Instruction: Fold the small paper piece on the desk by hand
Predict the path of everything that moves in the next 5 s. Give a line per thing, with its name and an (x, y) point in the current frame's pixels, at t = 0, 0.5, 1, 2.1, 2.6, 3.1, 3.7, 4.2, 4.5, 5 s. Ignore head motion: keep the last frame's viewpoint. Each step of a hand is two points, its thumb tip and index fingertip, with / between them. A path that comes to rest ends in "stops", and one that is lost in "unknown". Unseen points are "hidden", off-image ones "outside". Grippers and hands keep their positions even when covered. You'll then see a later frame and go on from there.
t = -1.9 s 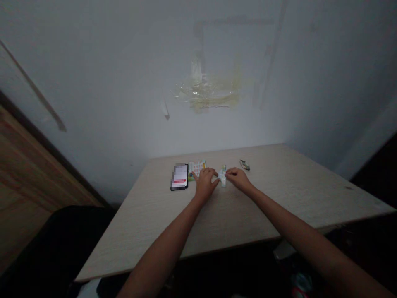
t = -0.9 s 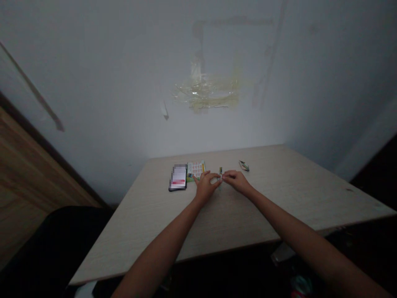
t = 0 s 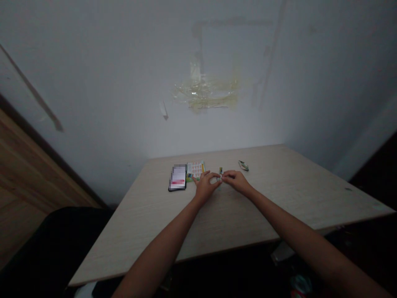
small folded printed paper: (221, 175) (220, 176) (221, 178) (221, 182) stops
left hand: (221, 181)/(220, 177) (220, 180)/(219, 176) (218, 178)/(218, 175) (214, 185)/(218, 180) (213, 185)/(217, 182) (218, 184)/(217, 184) (221, 186)/(220, 182) (222, 186)/(220, 181) (222, 186)/(220, 179) (220, 183)/(219, 177)

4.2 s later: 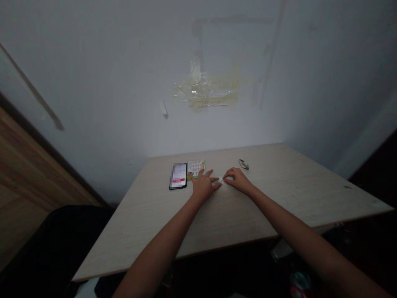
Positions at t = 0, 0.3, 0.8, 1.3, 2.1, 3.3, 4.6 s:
left hand: (221, 184)/(220, 180) (221, 185)/(219, 177) (220, 181)/(219, 175) (217, 180)/(218, 175) (217, 183)/(218, 183) (217, 182)/(217, 183) (214, 179)/(214, 180)

